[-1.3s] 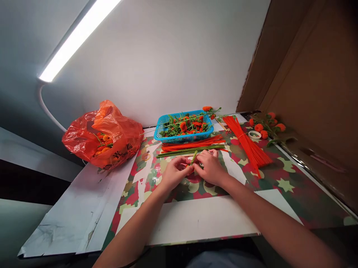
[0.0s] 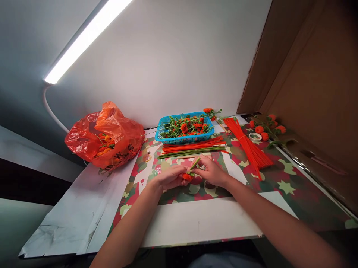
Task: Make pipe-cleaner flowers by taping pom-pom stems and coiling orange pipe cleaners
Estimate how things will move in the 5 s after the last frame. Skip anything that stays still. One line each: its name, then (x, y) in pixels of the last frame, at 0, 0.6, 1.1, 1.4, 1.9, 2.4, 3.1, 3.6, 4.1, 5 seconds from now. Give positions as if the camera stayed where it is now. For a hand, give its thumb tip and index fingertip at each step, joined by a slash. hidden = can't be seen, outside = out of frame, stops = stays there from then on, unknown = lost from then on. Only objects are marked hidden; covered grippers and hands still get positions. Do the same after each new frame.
orange pom-pom flower with green stem: (187, 176) (190, 170) (189, 176) (187, 174) (190, 170) (187, 174) (190, 177) (189, 169) (191, 176) (192, 171)
left hand: (191, 170)/(190, 174) (192, 169)/(192, 168) (192, 173)/(192, 176) (192, 168)/(192, 173) (191, 168)/(192, 170) (191, 167)/(193, 171) (194, 170)/(193, 173) (197, 167)/(195, 168) (195, 171)/(192, 174) (195, 168)/(193, 174)

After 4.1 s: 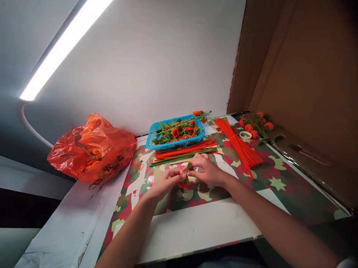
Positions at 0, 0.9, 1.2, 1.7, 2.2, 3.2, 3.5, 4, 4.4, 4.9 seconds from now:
orange pom-pom flower with green stem: (183, 182) (184, 177) (182, 183) (184, 177) (181, 179) (183, 190) (180, 194) (181, 179) (181, 186) (182, 189)
left hand: (186, 177)/(184, 180) (187, 174)/(186, 179) (186, 176)/(186, 181) (187, 173)/(187, 177) (185, 170)/(187, 176) (187, 179)/(189, 185) (186, 185)/(187, 193) (188, 173)/(188, 172) (188, 180)/(187, 186) (185, 174)/(188, 183)

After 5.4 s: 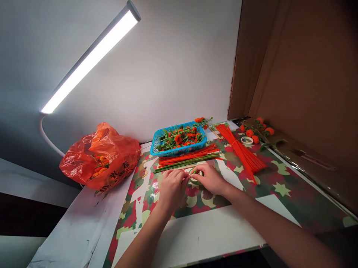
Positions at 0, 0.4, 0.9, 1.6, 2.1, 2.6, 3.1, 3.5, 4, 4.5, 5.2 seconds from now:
orange pom-pom flower with green stem: (185, 192) (184, 191) (185, 196) (182, 205) (184, 196) (181, 201) (181, 201) (182, 201) (178, 203) (174, 205) (175, 205)
green floral tape roll: (194, 176) (194, 178) (192, 174) (185, 177) stops
left hand: (190, 177)/(190, 180) (189, 180)/(189, 186) (190, 180)/(192, 189) (191, 191)/(192, 197) (192, 182)/(191, 183) (190, 186)/(190, 194) (188, 180)/(187, 186) (189, 183)/(189, 190) (190, 181)/(188, 184) (188, 190)/(188, 196) (186, 179)/(184, 185)
right hand: (191, 174)/(190, 176) (194, 176)/(189, 179) (190, 176)/(192, 180) (190, 183)/(191, 184) (191, 174)/(192, 177) (192, 179)/(190, 182) (189, 178)/(188, 180) (189, 181)/(187, 180) (190, 177)/(190, 180) (187, 184)/(188, 186) (188, 176)/(190, 180)

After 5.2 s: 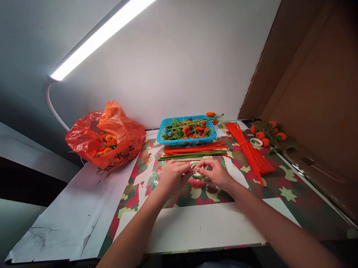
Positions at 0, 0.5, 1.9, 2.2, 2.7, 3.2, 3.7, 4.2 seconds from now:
orange pom-pom flower with green stem: (181, 194) (181, 194) (185, 192) (184, 194) (186, 195) (173, 173) (184, 180) (189, 181)
left hand: (193, 170)/(190, 176) (197, 179)/(195, 189) (200, 175)/(196, 184) (198, 174)/(194, 186) (194, 173)/(195, 178) (176, 155)/(175, 160) (183, 159)/(181, 161) (187, 166)/(186, 162)
right hand: (195, 168)/(196, 172) (195, 174)/(195, 176) (197, 171)/(195, 174) (196, 171)/(194, 173) (198, 170)/(192, 166) (194, 173)/(189, 167) (195, 177)/(187, 167) (197, 171)/(191, 171)

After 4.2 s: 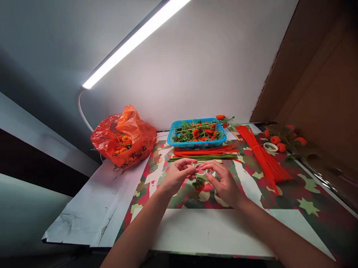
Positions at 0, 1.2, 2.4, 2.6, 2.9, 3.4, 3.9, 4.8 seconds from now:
orange pom-pom flower with green stem: (198, 183) (199, 172) (203, 171) (203, 171) (204, 173) (202, 169) stops
left hand: (197, 167)/(195, 164) (193, 161)/(198, 159) (207, 178)/(205, 165) (204, 175)/(206, 167) (204, 177)/(208, 166) (203, 174)/(204, 163) (202, 173)/(203, 166) (202, 173)/(202, 178)
right hand: (206, 174)/(200, 174) (204, 173)/(200, 167) (208, 171)/(208, 174) (207, 172)/(206, 174) (207, 174)/(206, 176) (209, 170)/(210, 175) (209, 170)/(215, 181) (207, 168)/(212, 180)

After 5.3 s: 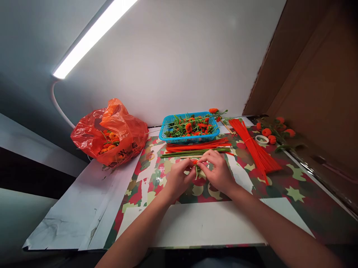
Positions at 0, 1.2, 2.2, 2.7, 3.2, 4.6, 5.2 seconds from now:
orange pom-pom flower with green stem: (196, 165) (196, 162) (70, 136) hidden hidden hidden hidden
green floral tape roll: hidden hidden (194, 167) (194, 168) (193, 169) (199, 177) (199, 177)
left hand: (195, 168)/(195, 172) (195, 165)/(192, 172) (75, 140)/(82, 139) unknown
right hand: (199, 162)/(198, 165) (200, 163)/(203, 173) (201, 163)/(199, 166) (201, 164)/(199, 167) (196, 172)/(194, 171) (197, 168)/(198, 168) (199, 167)/(197, 161)

